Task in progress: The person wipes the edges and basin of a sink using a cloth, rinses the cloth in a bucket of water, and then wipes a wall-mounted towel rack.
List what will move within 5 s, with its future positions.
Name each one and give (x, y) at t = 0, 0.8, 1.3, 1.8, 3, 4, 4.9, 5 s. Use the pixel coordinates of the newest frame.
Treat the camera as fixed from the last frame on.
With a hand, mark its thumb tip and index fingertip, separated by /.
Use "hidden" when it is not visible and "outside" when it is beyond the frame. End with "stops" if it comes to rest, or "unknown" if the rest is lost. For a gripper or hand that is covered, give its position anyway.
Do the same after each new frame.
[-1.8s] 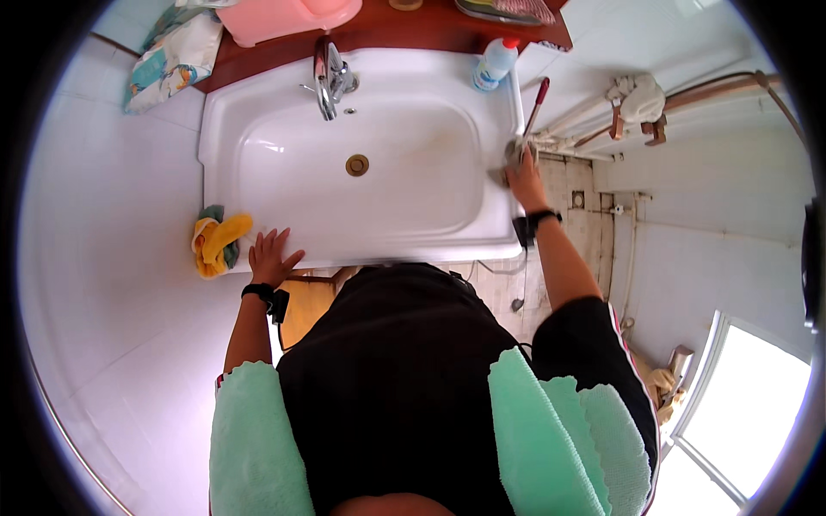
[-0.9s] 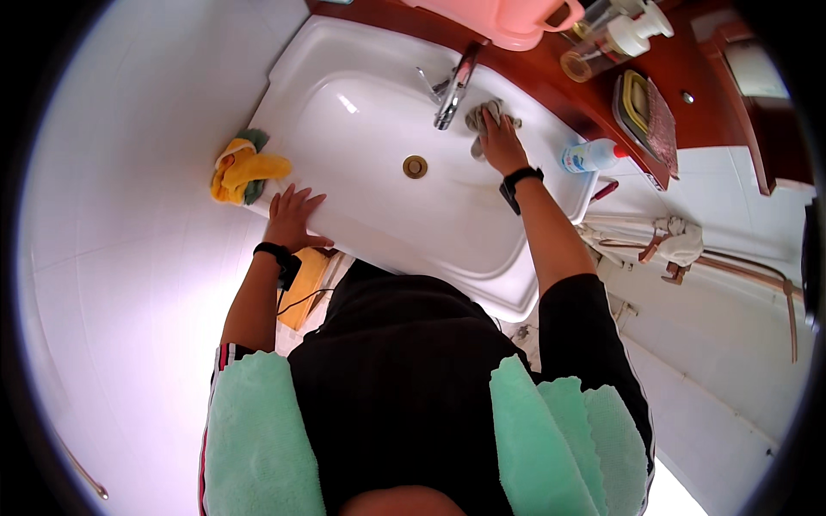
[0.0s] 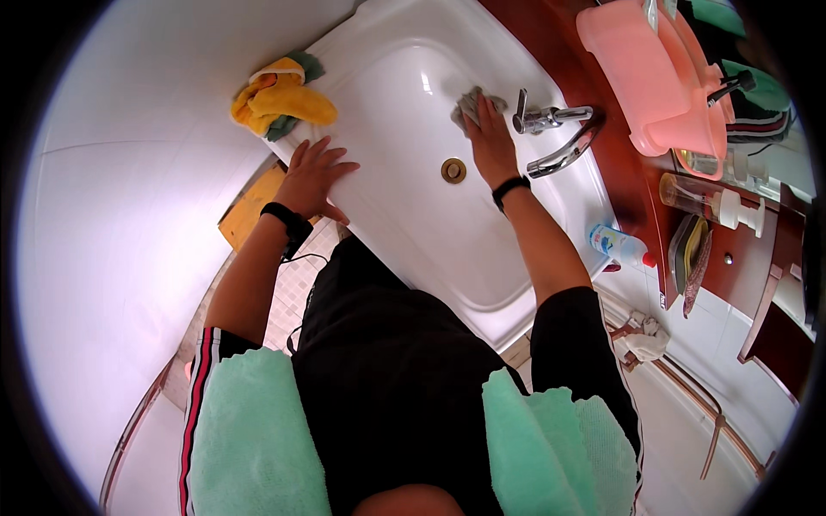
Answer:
gray cleaning cloth: (475, 108) (362, 142) (466, 254) (371, 126) (476, 290) (557, 236) (503, 151) (492, 149)
right hand: (477, 130)/(466, 109) (367, 168)/(355, 140) (467, 273)/(456, 247) (380, 141)/(374, 136) (479, 302)/(473, 288) (553, 252)/(553, 232) (508, 172)/(510, 148) (501, 167)/(501, 142)

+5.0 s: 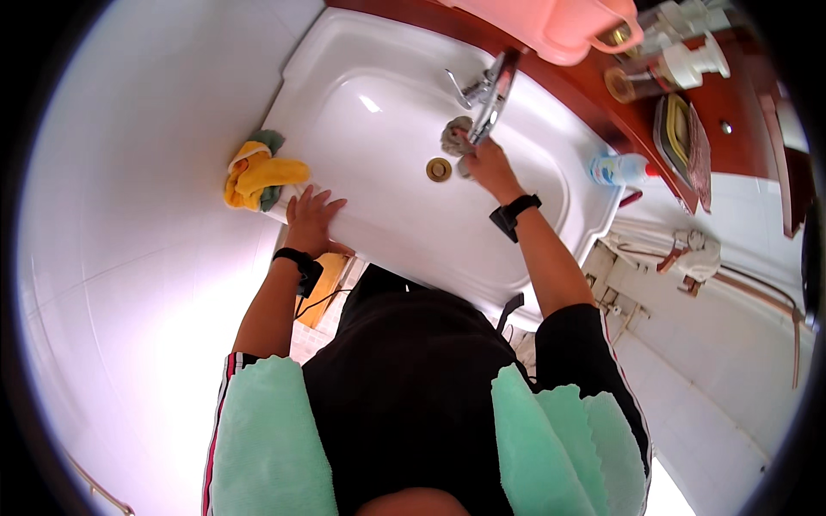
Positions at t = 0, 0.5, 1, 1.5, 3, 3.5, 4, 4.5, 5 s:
gray cleaning cloth: (457, 138) (405, 67) (333, 62) (303, 163) (475, 263) (442, 252) (548, 272) (546, 278) (571, 221)
left hand: (347, 255)/(342, 200) (354, 263)/(346, 207) (356, 263)/(348, 209) (356, 253)/(342, 201) (356, 247)/(347, 198) (353, 246)/(345, 195) (344, 241)/(337, 193) (338, 243)/(334, 194) (332, 245)/(332, 196)
right hand: (472, 150)/(461, 128) (399, 87)/(401, 62) (331, 77)/(326, 65) (319, 185)/(304, 171) (475, 275)/(466, 262) (454, 271)/(440, 255) (553, 286)/(544, 273) (545, 293)/(540, 274) (568, 237)/(570, 218)

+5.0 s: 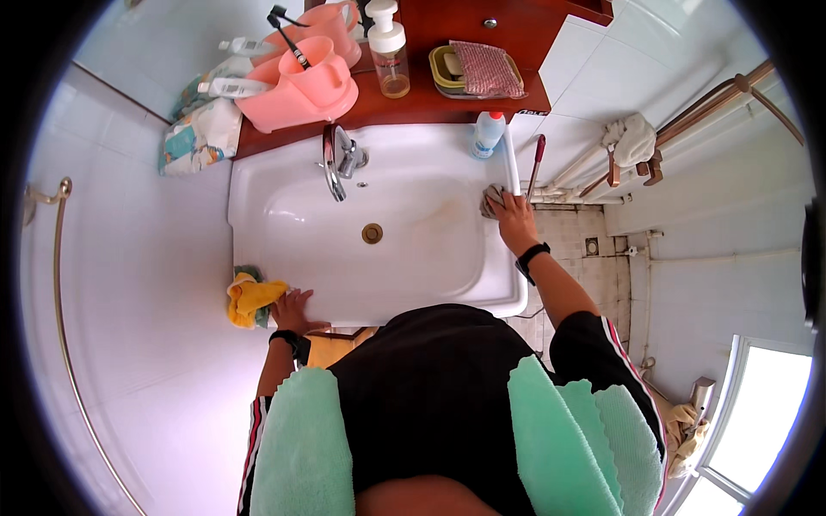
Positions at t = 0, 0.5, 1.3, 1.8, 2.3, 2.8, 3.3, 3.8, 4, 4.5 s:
gray cleaning cloth: (494, 201) (516, 175) (518, 227) (459, 181) (403, 140) (444, 138) (376, 140) (372, 138) (370, 143) (416, 133)
right hand: (502, 215)/(491, 199) (508, 202)/(515, 172) (510, 248)/(520, 222) (465, 199)/(453, 179) (403, 157)/(393, 134) (442, 146)/(437, 127) (375, 138)/(372, 127) (377, 117)/(380, 107) (361, 130)/(362, 116) (422, 121)/(428, 108)

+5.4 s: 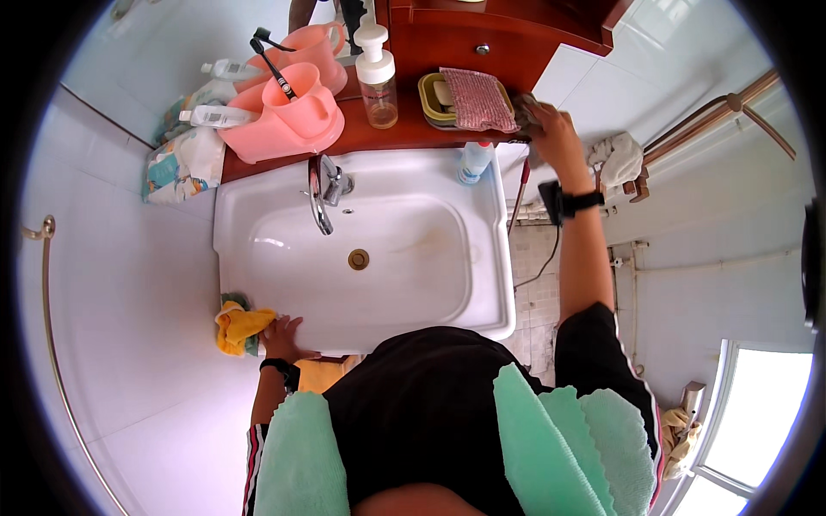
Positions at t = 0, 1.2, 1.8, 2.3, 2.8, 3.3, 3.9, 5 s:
gray cleaning cloth: (527, 114) (375, 163) (344, 181) (394, 166) (368, 155) (342, 258) (304, 157) (289, 159)
right hand: (539, 127)/(528, 102) (401, 177)/(380, 154) (344, 159)/(340, 161) (398, 141)/(397, 131) (360, 149)/(361, 139) (337, 242)/(338, 234) (300, 147)/(305, 137) (291, 144)/(296, 138)

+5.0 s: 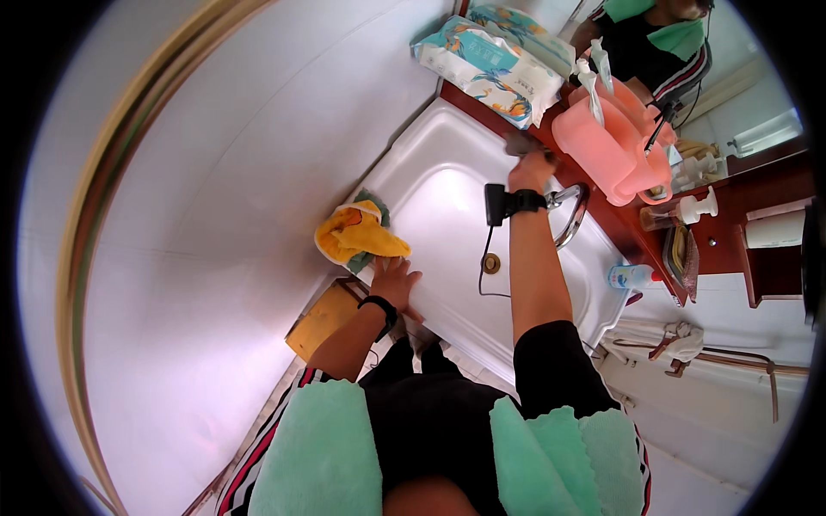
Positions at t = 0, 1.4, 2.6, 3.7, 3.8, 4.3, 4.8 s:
gray cleaning cloth: (524, 147) outside outside (271, 119) (199, 220) (232, 378) (279, 397)
left hand: (420, 321)/(419, 273) (133, 326)/(91, 336) (308, 441)/(295, 433) (324, 457)/(328, 456) (315, 448)/(318, 446) (324, 432)/(317, 425) (429, 475)/(430, 472)
right hand: (540, 141)/(543, 139) outside (244, 11)/outside (247, 129)/(273, 79) (198, 247)/(184, 209) (231, 371)/(223, 369) (263, 387)/(267, 392)

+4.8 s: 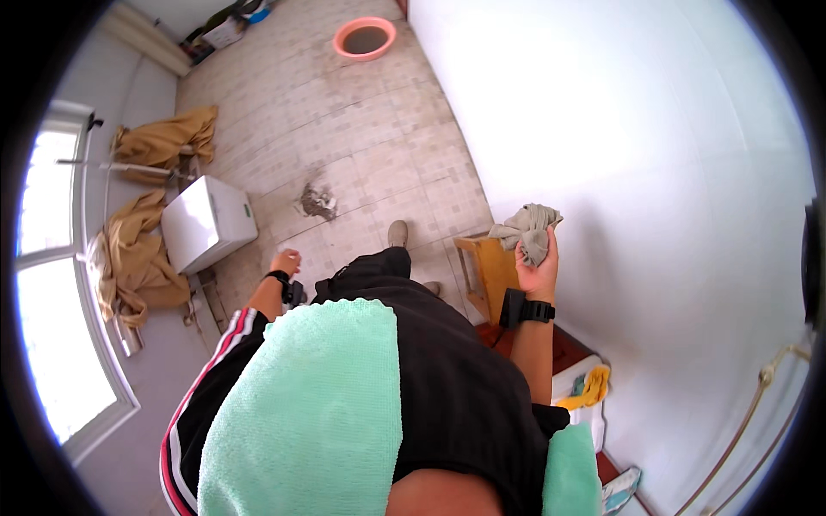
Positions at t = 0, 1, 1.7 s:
gray cleaning cloth: (528, 231) (506, 241) (532, 274)
left hand: (299, 255)/(299, 252) (309, 273)/(306, 268) (307, 271)/(309, 258)
right hand: (551, 232)/(541, 224) (513, 238)/(512, 227) (534, 281)/(545, 266)

